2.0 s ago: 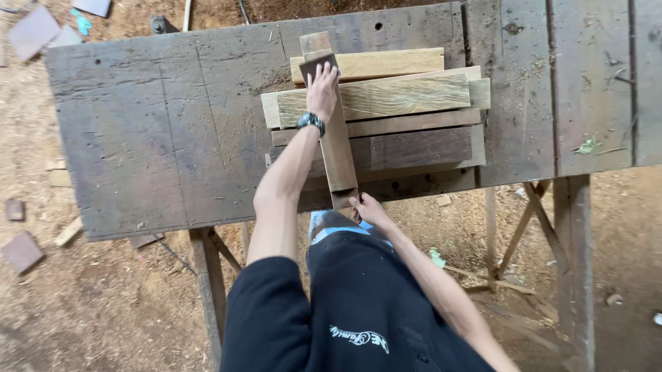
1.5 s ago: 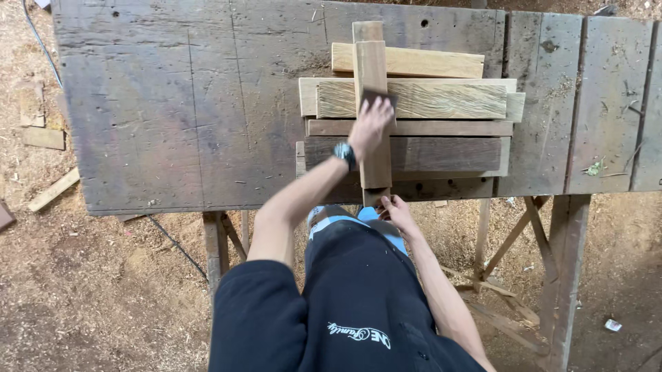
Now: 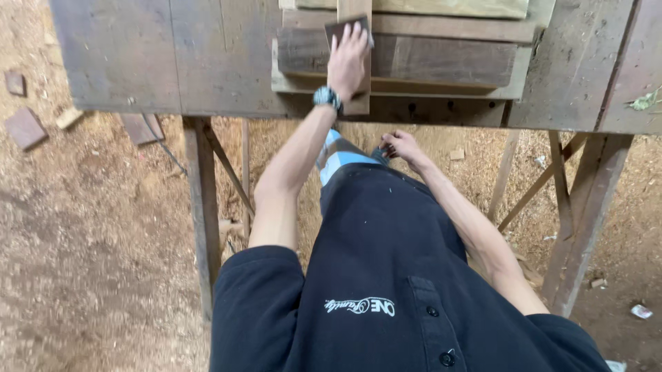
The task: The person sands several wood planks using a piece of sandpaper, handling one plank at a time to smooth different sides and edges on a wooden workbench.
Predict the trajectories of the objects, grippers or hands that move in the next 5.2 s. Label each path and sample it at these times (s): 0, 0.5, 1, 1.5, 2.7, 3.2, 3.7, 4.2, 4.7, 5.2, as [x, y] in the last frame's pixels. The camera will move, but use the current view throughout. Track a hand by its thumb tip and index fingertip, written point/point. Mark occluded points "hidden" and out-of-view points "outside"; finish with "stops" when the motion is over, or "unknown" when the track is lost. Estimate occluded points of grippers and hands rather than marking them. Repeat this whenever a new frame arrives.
dark brown sandpaper piece: [349, 33] [349, 81] [348, 60] [347, 38] hidden outside outside outside outside [374, 65]
light brown plank with tenon ends: [354, 12] [354, 12] [354, 12] outside outside outside outside outside outside outside
left hand: [362, 47]/[366, 28] [361, 99]/[365, 79] [388, 31]/[389, 27] [344, 37]/[352, 39] outside [369, 16]/outside outside [368, 30]/[375, 3] outside [365, 90]/[390, 73]
right hand: [385, 133]/[383, 139] [385, 130]/[382, 134] [376, 127]/[374, 126] [383, 115]/[386, 114] [393, 110]/[404, 107] [380, 105]/[392, 103] [387, 104]/[394, 102] [380, 102]/[388, 102] [377, 105]/[389, 102] [365, 117]/[373, 116]

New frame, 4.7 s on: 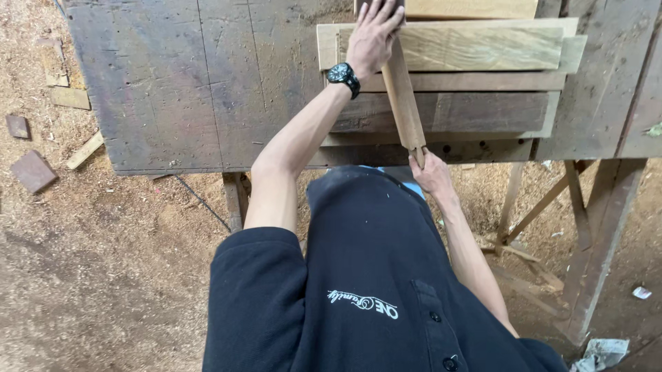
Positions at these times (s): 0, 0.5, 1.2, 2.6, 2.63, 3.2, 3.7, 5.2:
dark brown sandpaper piece: [380, 8] [411, 121] [395, 141] [404, 107] [406, 113] [372, 68] [394, 105] [273, 108]
light brown plank with tenon ends: [396, 72] [420, 80] [503, 135] [503, 135] [503, 135] [424, 50] [423, 46] [251, 71]
left hand: [393, 35]/[404, 11] [401, 143]/[428, 129] [389, 156]/[410, 145] [417, 125]/[421, 106] [421, 132]/[424, 114] [374, 69]/[374, 63] [379, 92]/[387, 88] [251, 102]/[264, 101]
right hand: [412, 156]/[422, 150] [401, 166]/[408, 163] [409, 195]/[410, 201] [435, 114]/[434, 105] [437, 118]/[437, 109] [435, 141]/[412, 159] [416, 139]/[403, 146] [306, 166]/[313, 157]

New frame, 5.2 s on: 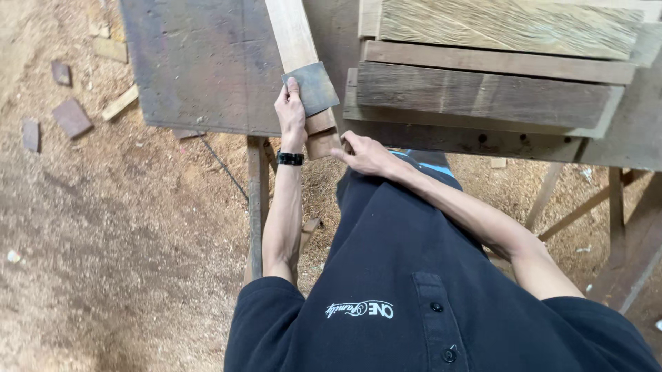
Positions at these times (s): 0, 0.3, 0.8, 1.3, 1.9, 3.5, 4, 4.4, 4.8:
dark brown sandpaper piece: [311, 89] [286, 98] [271, 104] [273, 103] [313, 130] [461, 76] [422, 81] [421, 89] [436, 107]
light brown plank with tenon ends: [296, 46] [278, 46] [278, 42] [272, 42] [258, 57] stops
yellowish wood plank: hidden hidden hidden outside outside hidden [501, 81] [480, 74] [480, 77]
left hand: [290, 79]/[304, 80] [269, 85]/[277, 91] [267, 92]/[265, 95] [269, 97]/[266, 101] [304, 123]/[308, 133] [455, 72]/[460, 81] [405, 74]/[410, 73] [406, 80]/[414, 81] [431, 97]/[432, 99]
right hand: [336, 153]/[344, 145] [354, 150]/[356, 137] [472, 16]/[477, 17] outside outside unknown

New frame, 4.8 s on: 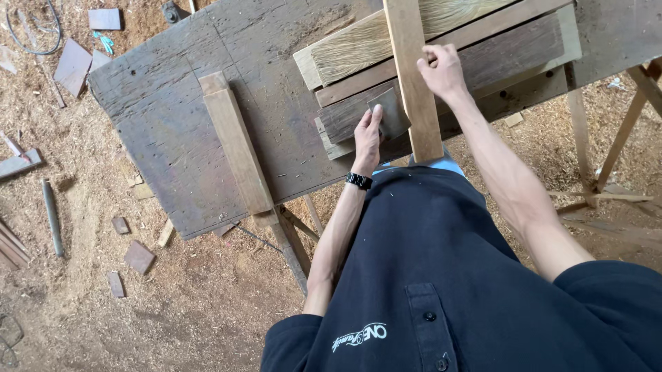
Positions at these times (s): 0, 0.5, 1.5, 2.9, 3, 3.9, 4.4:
dark brown sandpaper piece: [389, 114] [418, 109] [421, 54] [386, 37] [385, 36] [374, 1] [380, 37]
yellowish wood plank: [413, 67] [414, 77] [402, 52] [389, 47] [390, 49] [389, 52] [389, 42]
left hand: [378, 109]/[382, 107] [406, 116]/[403, 100] [422, 114]/[410, 89] [417, 109]/[407, 89] [414, 113]/[407, 90] [413, 113]/[406, 88] [421, 120]/[411, 100]
right hand: [419, 65]/[424, 50] [424, 105]/[424, 93] [431, 74]/[413, 64] [384, 58]/[372, 38] [384, 61]/[373, 39] [370, 22]/[363, 2] [374, 60]/[368, 40]

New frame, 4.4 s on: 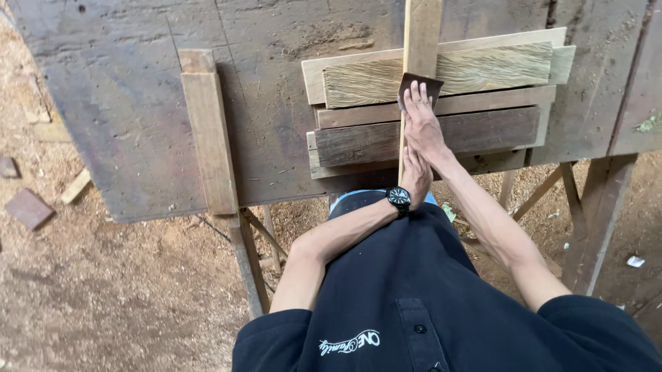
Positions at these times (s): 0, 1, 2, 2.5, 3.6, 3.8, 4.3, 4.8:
dark brown sandpaper piece: [420, 93] [428, 103] [424, 109] [422, 5] [423, 14] [427, 11] [430, 83] outside
yellowish wood plank: [419, 93] [423, 103] [421, 102] [424, 88] [429, 100] [430, 101] [426, 95] [424, 92]
left hand: [424, 173]/[420, 152] [429, 171]/[428, 153] [431, 171]/[432, 149] [429, 160]/[429, 134] [423, 158]/[426, 107] [427, 159]/[428, 107] [424, 159]/[425, 115] [417, 145]/[422, 105]
right hand: [407, 111]/[407, 91] [415, 120]/[414, 99] [413, 126]/[411, 104] [407, 16]/outside [410, 23]/[409, 4] [413, 31]/[411, 9] [420, 98]/[416, 79] [399, 8]/outside

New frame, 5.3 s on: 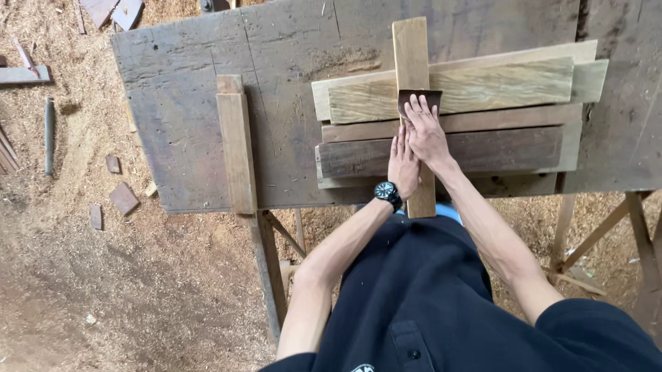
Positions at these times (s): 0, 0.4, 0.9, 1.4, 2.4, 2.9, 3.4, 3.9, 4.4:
dark brown sandpaper piece: [419, 106] [402, 18] [413, 103] [406, 20] [407, 9] [411, 11] [413, 2] [415, 62] [418, 15]
yellowish wood plank: [416, 119] [408, 114] [411, 115] [410, 112] [411, 106] [412, 110] stops
left hand: [419, 175]/[417, 137] [408, 155]/[407, 128] [414, 160]/[410, 132] [409, 153]/[409, 125] [410, 153]/[410, 120] [411, 154]/[412, 123] [412, 152]/[412, 119] [412, 156]/[414, 125] [411, 164]/[410, 122]
right hand: [408, 121]/[407, 103] [387, 34]/[387, 17] [401, 117]/[399, 100] [390, 37]/[391, 18] [389, 23]/[391, 11] [400, 21]/[402, 22] [400, 15]/[394, 4] [411, 79]/[404, 62] [408, 34]/[404, 22]

